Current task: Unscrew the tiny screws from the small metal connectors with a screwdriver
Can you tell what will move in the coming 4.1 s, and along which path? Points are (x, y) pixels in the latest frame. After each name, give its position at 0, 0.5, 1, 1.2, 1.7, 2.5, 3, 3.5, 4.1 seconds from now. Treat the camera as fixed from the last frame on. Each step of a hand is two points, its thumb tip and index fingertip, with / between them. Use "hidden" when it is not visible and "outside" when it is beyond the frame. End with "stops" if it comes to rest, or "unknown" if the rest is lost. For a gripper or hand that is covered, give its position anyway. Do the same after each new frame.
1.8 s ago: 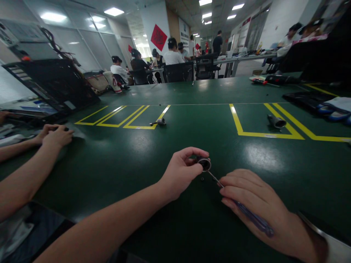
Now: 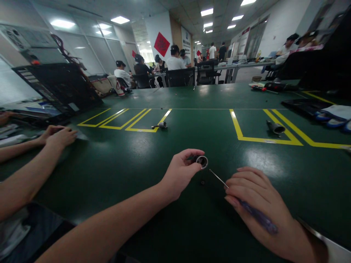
purple-handled screwdriver: (245, 205) (241, 209) (238, 209) (237, 210) (241, 187) (251, 204) (241, 205) (240, 210) (241, 213)
small metal connector: (201, 161) (204, 168) (203, 168) (203, 170) (196, 162) (200, 161) (208, 169) (206, 172) (206, 171)
left hand: (205, 166)/(205, 154) (208, 171)/(211, 162) (206, 169)/(209, 162) (207, 170)/(210, 163) (202, 161)/(205, 155) (204, 165)/(204, 153) (209, 173)/(209, 162) (207, 171)/(212, 164) (206, 171)/(212, 163)
right hand: (230, 198)/(225, 200) (227, 201)/(220, 199) (227, 201)/(220, 202) (226, 200)/(220, 202) (230, 185)/(225, 190) (234, 199)/(227, 199) (229, 199)/(217, 193) (228, 201)/(219, 200) (228, 202)/(220, 203)

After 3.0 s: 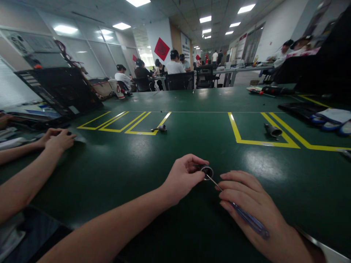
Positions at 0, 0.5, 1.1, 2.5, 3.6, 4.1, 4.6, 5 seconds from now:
purple-handled screwdriver: (238, 208) (238, 213) (238, 216) (224, 141) (220, 146) (218, 143) stops
small metal connector: (206, 172) (204, 175) (204, 174) (195, 136) (197, 139) stops
left hand: (208, 176)/(208, 165) (206, 174)/(210, 167) (205, 174)/(210, 166) (202, 142)/(196, 135) (204, 140)/(199, 141) (204, 143)/(200, 143) (201, 144)/(201, 144) (206, 145)/(200, 144)
right hand: (227, 202)/(215, 196) (226, 204)/(216, 203) (226, 204)/(218, 206) (220, 133)/(216, 141) (212, 143)/(209, 146) (214, 140)/(213, 143) (213, 142)/(212, 145) (216, 140)/(215, 143)

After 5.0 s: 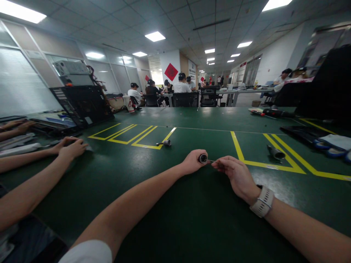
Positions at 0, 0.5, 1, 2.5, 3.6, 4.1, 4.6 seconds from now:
purple-handled screwdriver: (222, 163) (222, 164) (223, 164) (224, 165) (225, 166) (226, 165) (222, 170)
right hand: (220, 160)/(219, 162) (218, 161)/(217, 164) (221, 160)/(220, 163) (224, 161)/(224, 163) (224, 162)/(224, 165) (227, 161)/(227, 163) (214, 167)/(212, 171)

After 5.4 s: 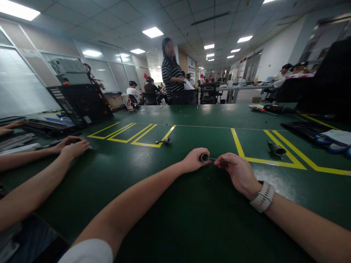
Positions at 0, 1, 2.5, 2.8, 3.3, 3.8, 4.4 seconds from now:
right hand: (222, 157)/(221, 160) (222, 157)/(221, 160) (225, 158)/(225, 161) (226, 159)/(226, 162) (224, 156)/(224, 158) (214, 162)/(211, 163) (221, 157)/(219, 160)

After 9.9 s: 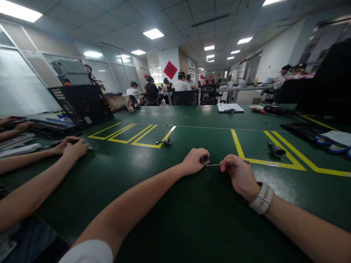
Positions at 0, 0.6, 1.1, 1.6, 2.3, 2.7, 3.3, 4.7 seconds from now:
purple-handled screwdriver: (225, 164) (223, 156) (220, 162) (201, 167) (220, 155) (248, 150) (251, 149) (234, 189)
small metal connector: (205, 159) (201, 164) (204, 171) (198, 160) (218, 148) (245, 146) (249, 145) (251, 153)
small metal connector: (165, 142) (165, 142) (165, 142) hidden hidden hidden hidden (183, 164)
left hand: (210, 163)/(207, 161) (212, 175)/(206, 168) (209, 160)/(208, 162) (172, 135)/(170, 132) (173, 142)/(171, 144) (175, 146)/(173, 150) (220, 207)/(214, 207) (194, 170)/(189, 159)
right hand: (226, 160)/(226, 164) (220, 154)/(220, 155) (212, 160)/(208, 159) (197, 178)/(195, 168) (222, 155)/(218, 153) (247, 148)/(246, 147) (252, 148)/(251, 148) (220, 178)/(222, 195)

